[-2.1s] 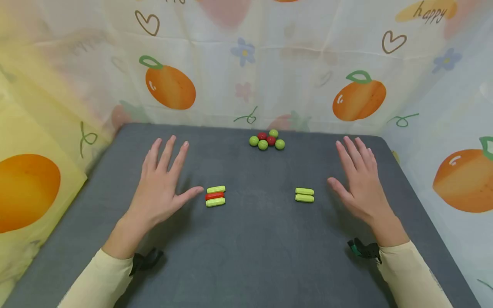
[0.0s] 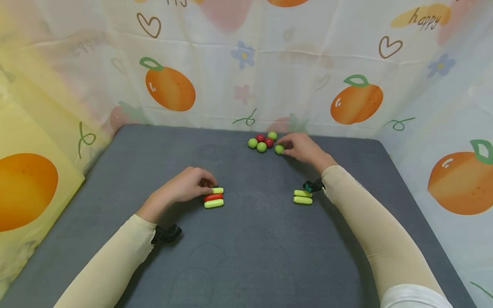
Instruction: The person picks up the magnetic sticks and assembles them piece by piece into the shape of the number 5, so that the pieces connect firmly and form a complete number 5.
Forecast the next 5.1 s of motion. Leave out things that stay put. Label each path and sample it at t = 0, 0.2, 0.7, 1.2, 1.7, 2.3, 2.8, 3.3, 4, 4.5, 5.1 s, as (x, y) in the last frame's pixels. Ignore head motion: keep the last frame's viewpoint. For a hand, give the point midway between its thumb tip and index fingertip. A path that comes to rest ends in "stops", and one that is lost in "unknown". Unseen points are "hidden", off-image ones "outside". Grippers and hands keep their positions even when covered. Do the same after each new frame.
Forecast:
lime green magnetic stick: (215, 191) (215, 190) (220, 182) (239, 167) (245, 165) (252, 164) (255, 165) stops
green magnetic ball: (280, 149) (281, 151) (281, 150) (272, 159) (270, 165) stops
green magnetic ball: (253, 143) (253, 143) (253, 143) (253, 143) (253, 143) (253, 143) (253, 143) (254, 144) (251, 144) (248, 144) (242, 153)
left hand: (211, 190) (211, 190) (216, 183) (234, 168) (241, 166) (248, 164) (251, 165) (251, 145) (250, 143) (247, 143) (238, 152)
right hand: (274, 149) (275, 151) (273, 151) (266, 160) (264, 167) stops

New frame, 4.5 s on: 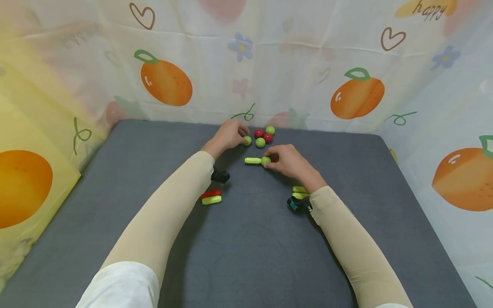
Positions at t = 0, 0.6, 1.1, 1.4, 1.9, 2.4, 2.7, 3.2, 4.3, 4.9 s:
green magnetic ball: (246, 140) (240, 149) (241, 160) stops
left hand: (245, 139) (236, 148) (237, 159) stops
right hand: (259, 163) (260, 162) (262, 162) (262, 162) (261, 162) (261, 162) (262, 161) (278, 164) (295, 180) (296, 180)

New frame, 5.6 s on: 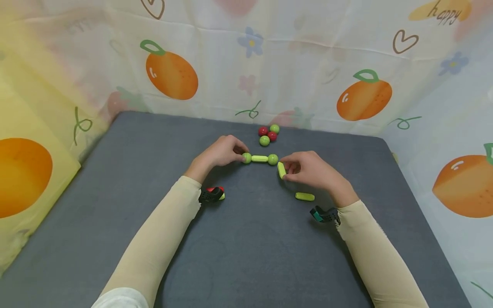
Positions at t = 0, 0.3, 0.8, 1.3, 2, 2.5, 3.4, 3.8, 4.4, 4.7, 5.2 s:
lime green magnetic stick: (282, 170) (262, 168) (250, 168) (247, 168) stops
right hand: (276, 171) (257, 169) (244, 169) (242, 169) (240, 169) (253, 155) (270, 132) (267, 138) (271, 143) stops

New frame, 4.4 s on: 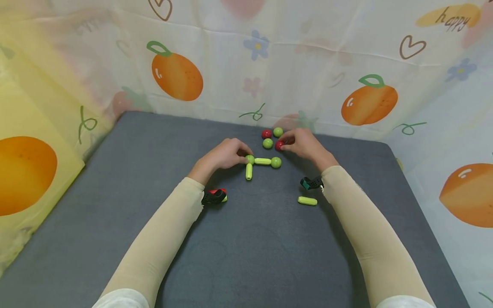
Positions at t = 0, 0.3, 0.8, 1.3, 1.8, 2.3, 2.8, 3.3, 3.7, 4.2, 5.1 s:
red magnetic ball: (280, 145) (281, 146) (283, 145) (282, 150) (279, 156) (270, 162) (262, 172) (254, 186) (249, 185) stops
right hand: (275, 145) (277, 145) (278, 145) (278, 151) (275, 157) (267, 163) (258, 172) (248, 187) stops

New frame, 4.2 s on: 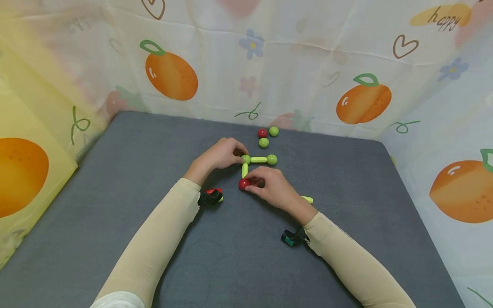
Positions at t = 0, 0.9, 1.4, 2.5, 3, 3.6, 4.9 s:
lime green magnetic stick: (306, 199) (306, 199) (306, 199) (306, 199) (306, 199) (300, 195) (268, 184)
left hand: (243, 159) (243, 158) (243, 158) (239, 164) (244, 179) (245, 185) (245, 185)
right hand: (240, 185) (241, 186) (241, 184) (289, 168) (298, 183) (291, 196) (261, 183)

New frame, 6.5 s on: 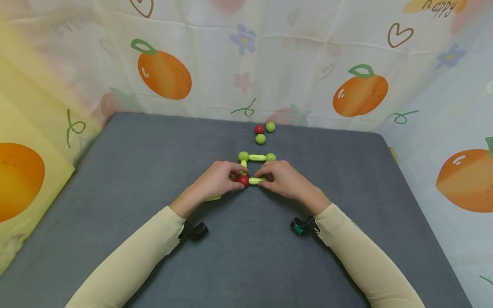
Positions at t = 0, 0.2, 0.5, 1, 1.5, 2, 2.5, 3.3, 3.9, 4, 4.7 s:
green magnetic ball: (260, 139) (260, 139) (260, 139) (260, 139) (260, 139) (260, 139) (260, 139) (259, 140) (261, 141) (262, 140) (270, 142)
right hand: (251, 182) (252, 182) (251, 182) (252, 182) (254, 179) (273, 144) (266, 129) (253, 140) (255, 140) (257, 140) (265, 143)

